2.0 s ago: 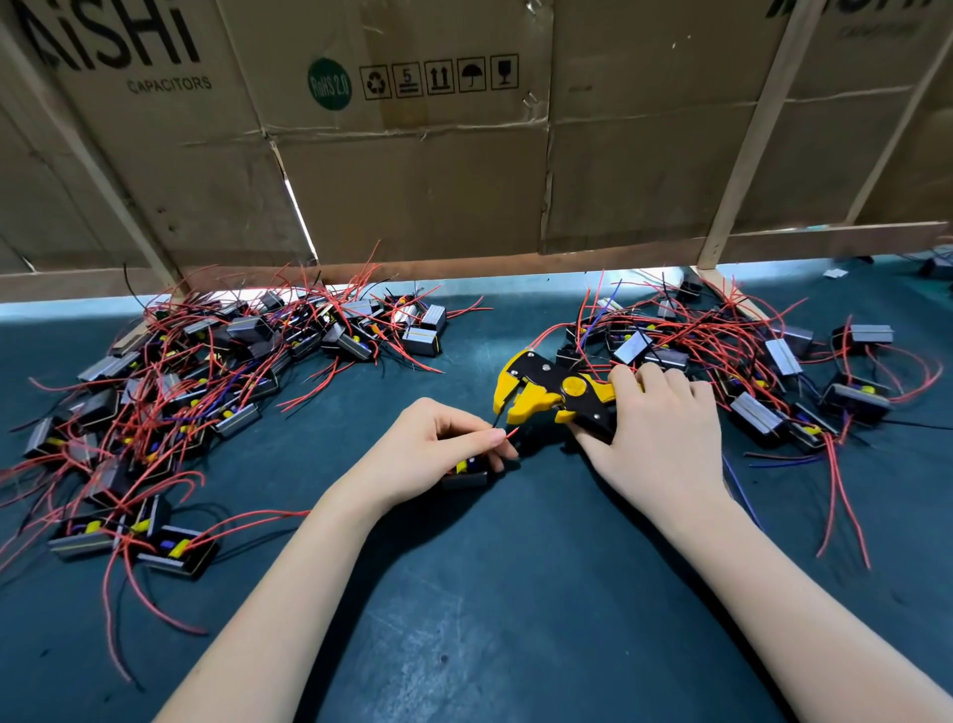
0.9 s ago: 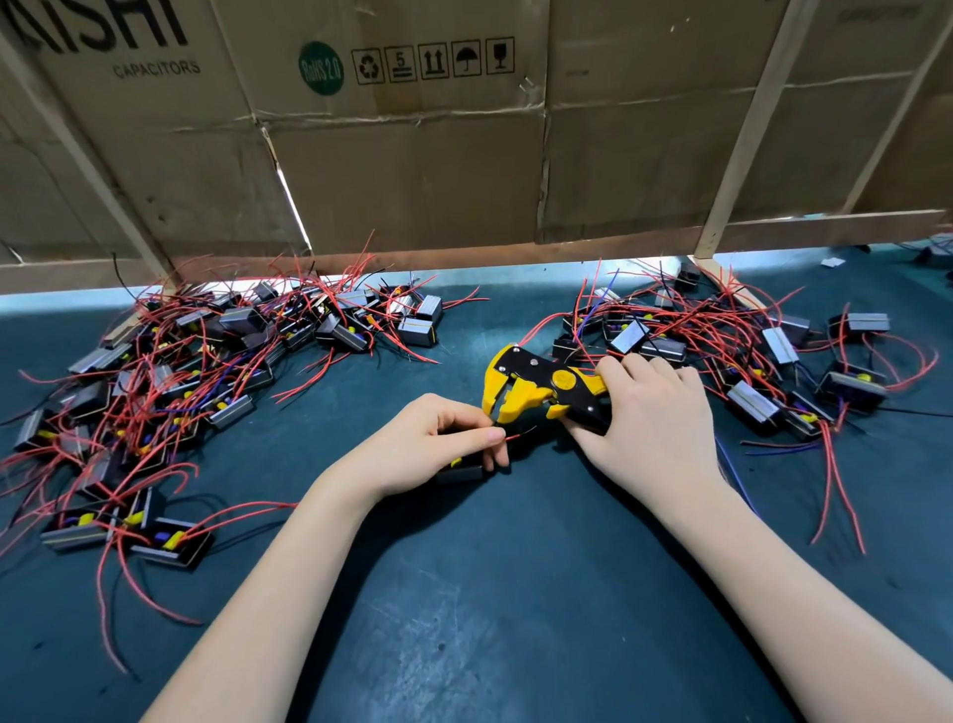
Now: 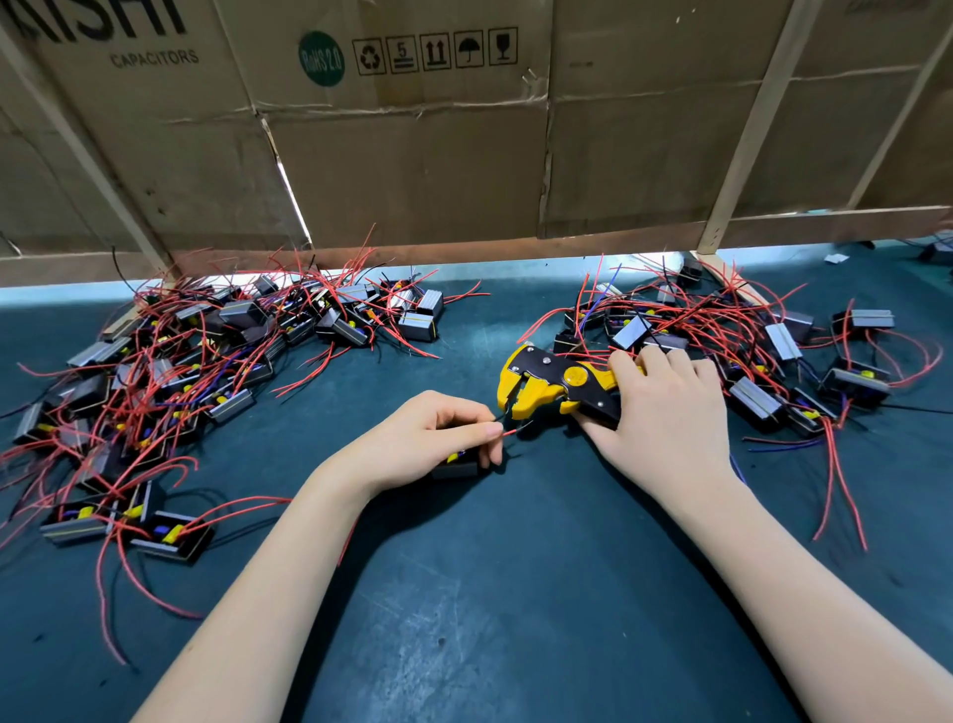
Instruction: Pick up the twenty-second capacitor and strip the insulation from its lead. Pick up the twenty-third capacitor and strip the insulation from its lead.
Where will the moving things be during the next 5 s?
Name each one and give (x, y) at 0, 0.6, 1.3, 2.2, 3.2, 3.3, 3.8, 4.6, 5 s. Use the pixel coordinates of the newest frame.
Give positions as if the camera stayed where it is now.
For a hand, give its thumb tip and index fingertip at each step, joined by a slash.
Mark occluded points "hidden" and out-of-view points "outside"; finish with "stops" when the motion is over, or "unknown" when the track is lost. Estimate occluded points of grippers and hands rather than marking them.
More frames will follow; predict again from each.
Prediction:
yellow and black wire stripper: (555, 386) (551, 389) (601, 340) (615, 318) (579, 357) (585, 359) (567, 369) (565, 394) (576, 374)
black capacitor with red leads: (457, 462) (455, 463) (579, 398) hidden hidden hidden hidden hidden hidden
black capacitor with red leads: hidden hidden hidden (336, 412) (450, 446) (454, 450) (451, 461) (437, 467) (440, 459)
left hand: (501, 427)/(497, 463) (500, 428)/(493, 465) (536, 423)/(501, 342) (351, 423)/(335, 405) (487, 396)/(493, 408) (493, 402)/(501, 418) (500, 417)/(488, 447) (491, 427)/(471, 452) (492, 407)/(483, 441)
right hand: (576, 411)/(625, 380) (577, 422)/(620, 413) (603, 376)/(646, 363) (592, 353)/(585, 403) (577, 393)/(615, 398) (587, 393)/(632, 397) (583, 403)/(632, 390) (579, 432)/(627, 422) (597, 410)/(647, 388)

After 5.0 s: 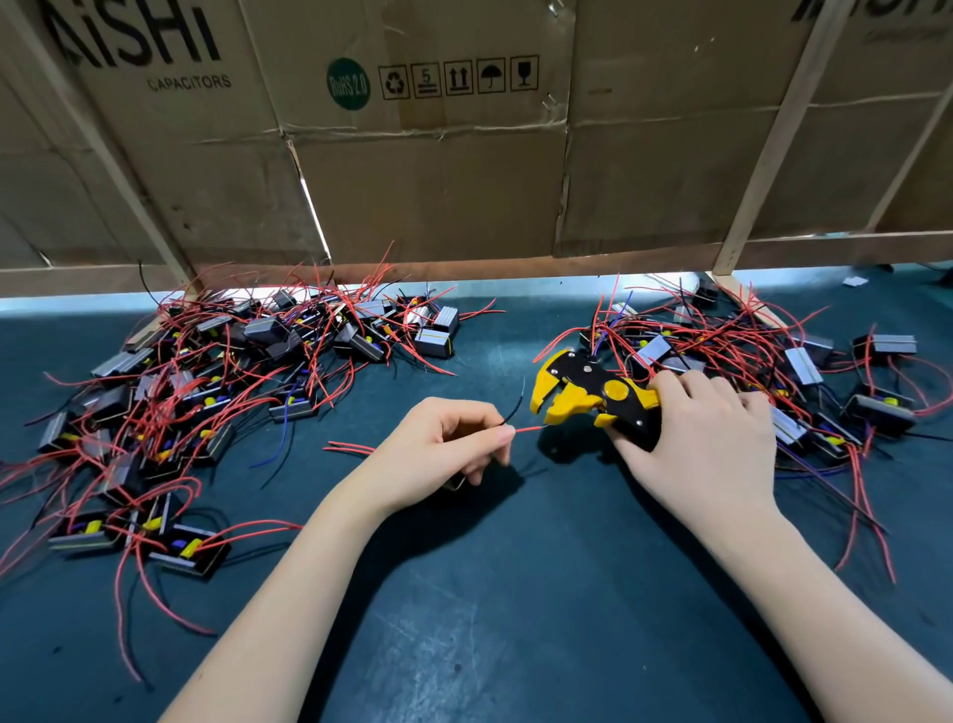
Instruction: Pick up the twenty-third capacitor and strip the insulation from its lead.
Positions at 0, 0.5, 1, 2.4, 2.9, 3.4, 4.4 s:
yellow and black wire stripper: (593, 395) (595, 396) (592, 395) (662, 344) (644, 360) (620, 381) (704, 338)
black capacitor with red leads: (456, 479) (456, 472) (470, 475) (597, 448) (585, 445) (568, 441) (604, 383)
black capacitor with red leads: hidden hidden hidden hidden hidden (478, 447) (359, 389)
left hand: (510, 428)/(500, 462) (500, 414)/(504, 443) (510, 416)/(516, 443) (526, 416)/(507, 340) (295, 423)/(296, 422) (458, 494)/(453, 488) (364, 392)/(366, 369)
right hand: (614, 432)/(665, 411) (618, 436)/(667, 420) (609, 433)/(660, 421) (652, 383)/(687, 389) unknown

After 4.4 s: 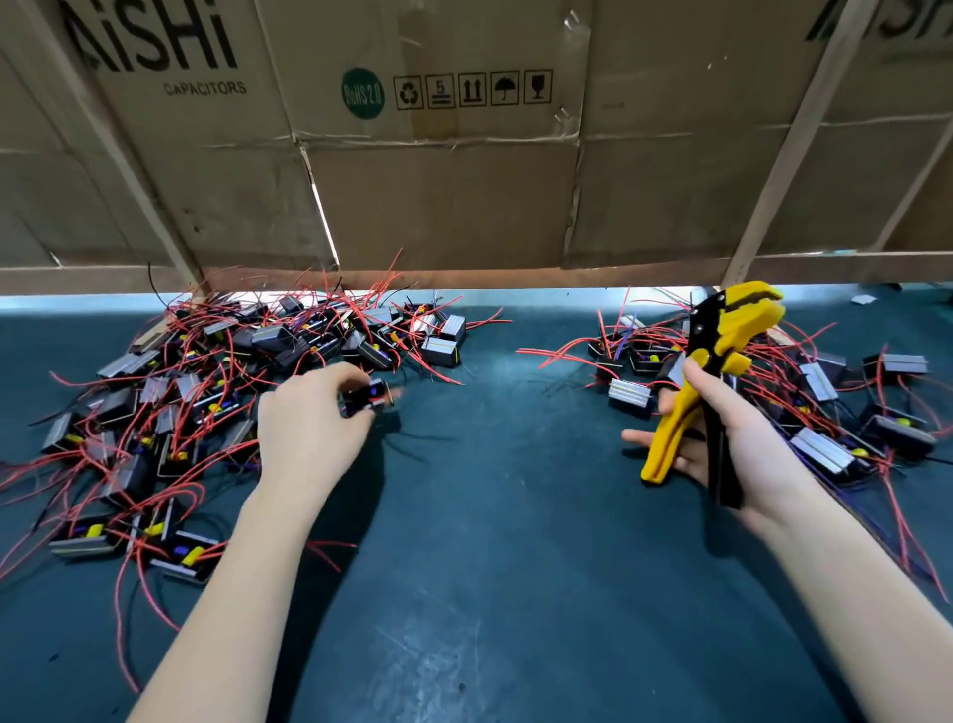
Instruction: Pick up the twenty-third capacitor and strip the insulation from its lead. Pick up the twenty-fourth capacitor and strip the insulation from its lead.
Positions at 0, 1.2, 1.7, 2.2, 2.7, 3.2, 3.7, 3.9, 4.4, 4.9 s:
yellow and black wire stripper: (715, 355) (648, 376) (595, 410) (604, 409) (604, 412) (641, 387) (592, 414) (597, 412) (595, 416) (659, 372)
black capacitor with red and blue leads: hidden (489, 475) (482, 477) (476, 488) (474, 493) (487, 488) (484, 498) (481, 500) (477, 502) (628, 437)
black capacitor with red leads: (365, 397) (305, 443) stops
left hand: (370, 400)/(373, 376) (526, 434)/(530, 441) (516, 423)/(521, 438) (509, 433)/(514, 451) (518, 444)/(520, 458) (526, 437)/(520, 470) (524, 444)/(495, 482) (525, 446)/(500, 485) (523, 447)/(495, 485) (553, 448)/(560, 378)
right hand: (680, 363)/(664, 402) (648, 420)/(690, 426) (614, 456)/(657, 440) (611, 447)/(666, 450) (609, 444)/(666, 457) (641, 424)/(697, 423) (605, 452)/(656, 443) (603, 450)/(658, 450) (602, 450)/(659, 452) (651, 407)/(704, 419)

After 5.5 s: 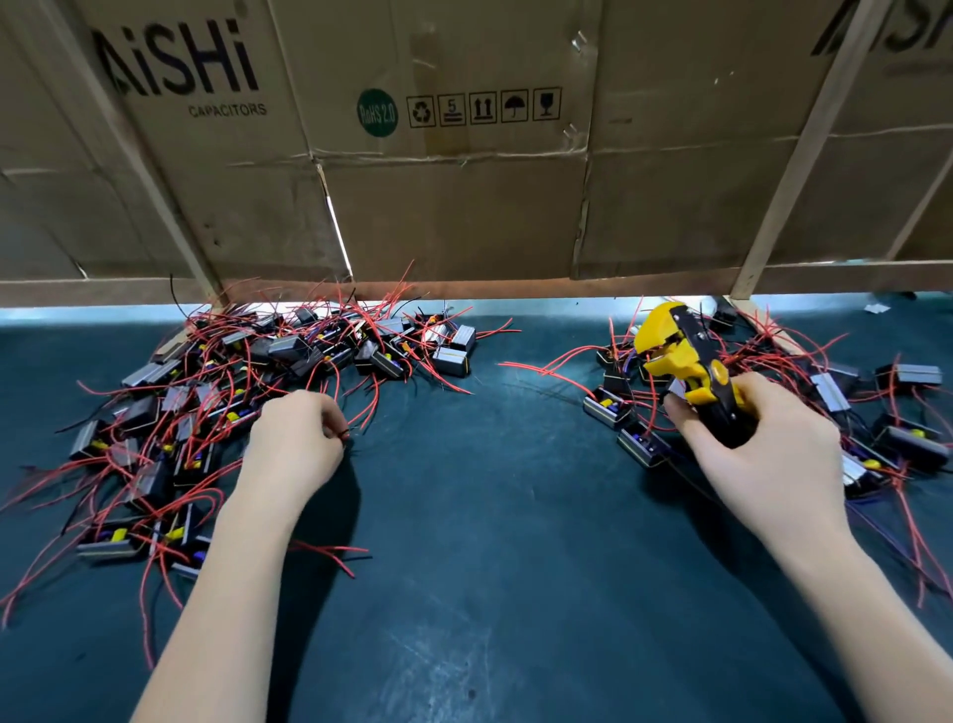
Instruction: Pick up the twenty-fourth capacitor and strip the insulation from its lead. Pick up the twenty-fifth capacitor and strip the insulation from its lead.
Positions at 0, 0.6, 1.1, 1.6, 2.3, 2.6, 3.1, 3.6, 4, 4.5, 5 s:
yellow and black wire stripper: (695, 367) (645, 391) (639, 397) (637, 399) (634, 402) (634, 402) (628, 408) (615, 415) (602, 429) (665, 380) (590, 420)
black capacitor with red leads: (334, 432) (441, 470) (486, 463) (491, 457) (498, 467) (500, 463) (530, 476) (535, 490) (474, 426) (514, 451) (519, 484)
left hand: (324, 441)/(352, 435) (451, 459)/(459, 457) (497, 448)/(505, 445) (480, 452)/(484, 445) (506, 452)/(510, 453) (503, 439)/(505, 444) (531, 450)/(532, 455) (536, 466)/(540, 468) (470, 408)/(475, 412) (518, 432)/(519, 434) (528, 457)/(527, 464)
right hand: (670, 400)/(705, 416) (637, 430)/(687, 439) (633, 439)/(684, 443) (633, 437)/(680, 443) (636, 441)/(673, 440) (636, 440)/(675, 439) (646, 458)/(699, 443) (629, 461)/(681, 445) (632, 454)/(657, 423) (686, 423)/(735, 406) (624, 463)/(666, 437)

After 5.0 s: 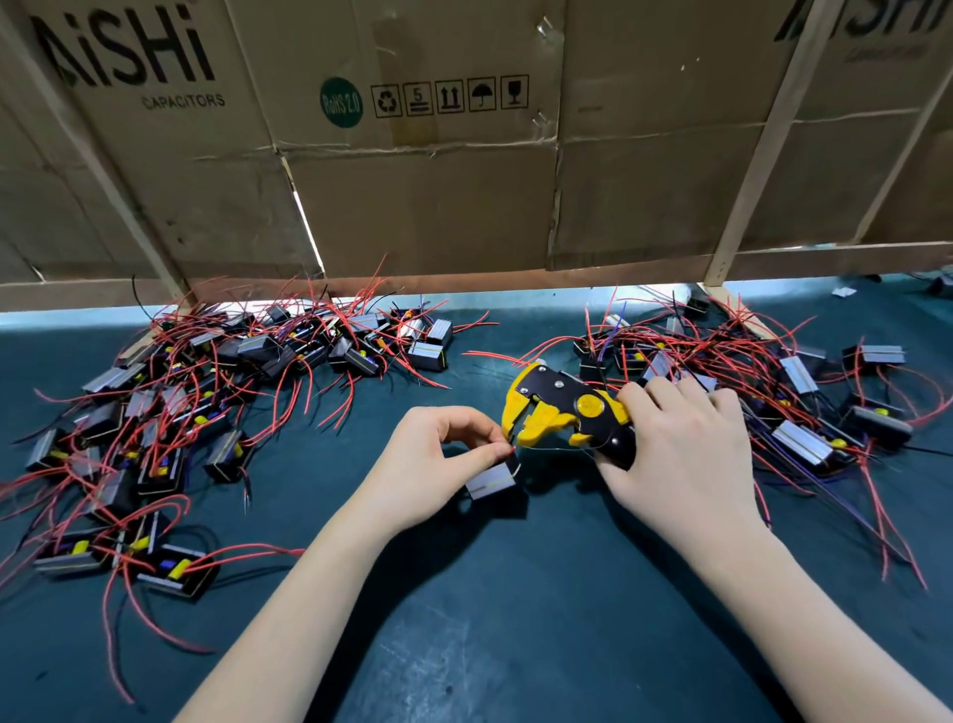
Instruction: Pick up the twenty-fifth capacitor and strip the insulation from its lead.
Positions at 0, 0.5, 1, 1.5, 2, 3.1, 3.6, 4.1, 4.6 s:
yellow and black wire stripper: (566, 410) (567, 418) (597, 402) (585, 391) (567, 416) (555, 419) (560, 424) (563, 421) (636, 366)
black capacitor with red leads: (491, 477) (487, 485) (473, 461) (478, 475) (483, 476) (485, 479) (489, 480) (487, 484) (493, 469)
left hand: (503, 450)/(502, 456) (507, 458)/(504, 461) (467, 442)/(479, 438) (487, 455)/(487, 453) (489, 452)/(488, 454) (490, 454)/(494, 455) (496, 456)/(498, 455) (496, 460)/(496, 460) (499, 500)/(486, 440)
right hand: (600, 451)/(640, 424) (591, 464)/(642, 461) (611, 432)/(664, 425) (607, 426)/(640, 410) (605, 459)/(640, 431) (587, 459)/(625, 439) (578, 453)/(617, 445) (581, 450)/(619, 447) (631, 398)/(678, 411)

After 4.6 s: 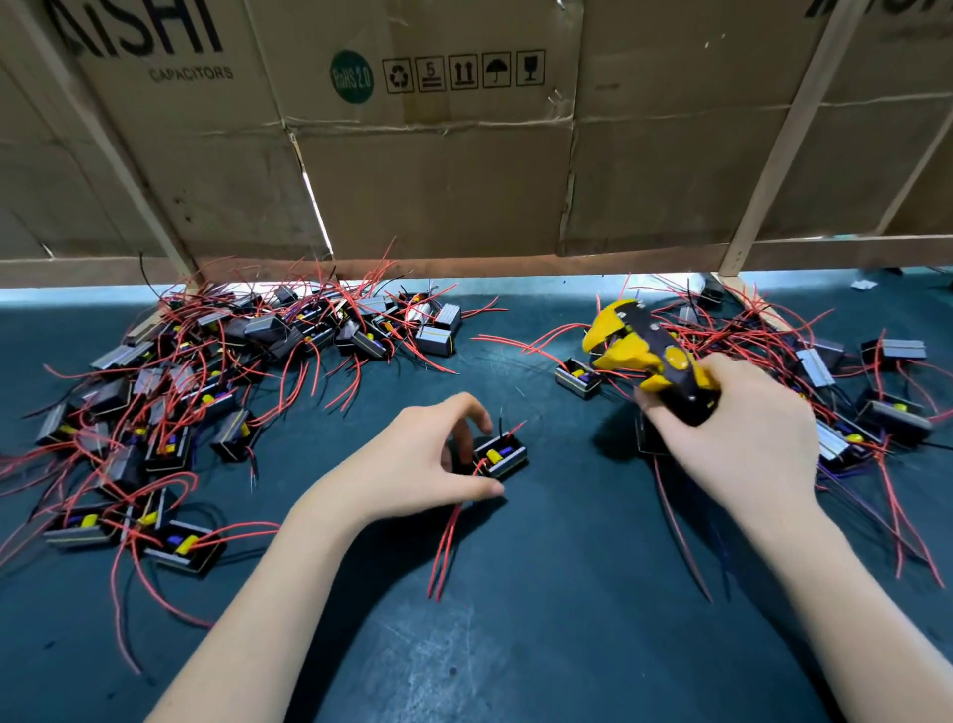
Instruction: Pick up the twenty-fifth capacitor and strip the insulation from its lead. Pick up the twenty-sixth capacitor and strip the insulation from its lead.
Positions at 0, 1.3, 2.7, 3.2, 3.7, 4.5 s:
yellow and black wire stripper: (649, 355) (653, 346) (593, 397) (592, 393) (566, 400) (567, 402)
black capacitor with red leads: (500, 455) (666, 479) hidden hidden hidden hidden
black capacitor with red leads: (234, 435) (415, 392) (473, 435) (473, 438) (470, 431) (465, 440)
left hand: (505, 486)/(493, 426) (427, 381)/(415, 373) (486, 425)/(494, 425) (489, 422)/(487, 432) (496, 423)/(492, 432) (501, 437)/(500, 440)
right hand: (642, 386)/(691, 401) (609, 385)/(606, 417) (594, 424)/(655, 426) (594, 419)/(656, 415) (579, 432)/(640, 422) (590, 435)/(637, 424)

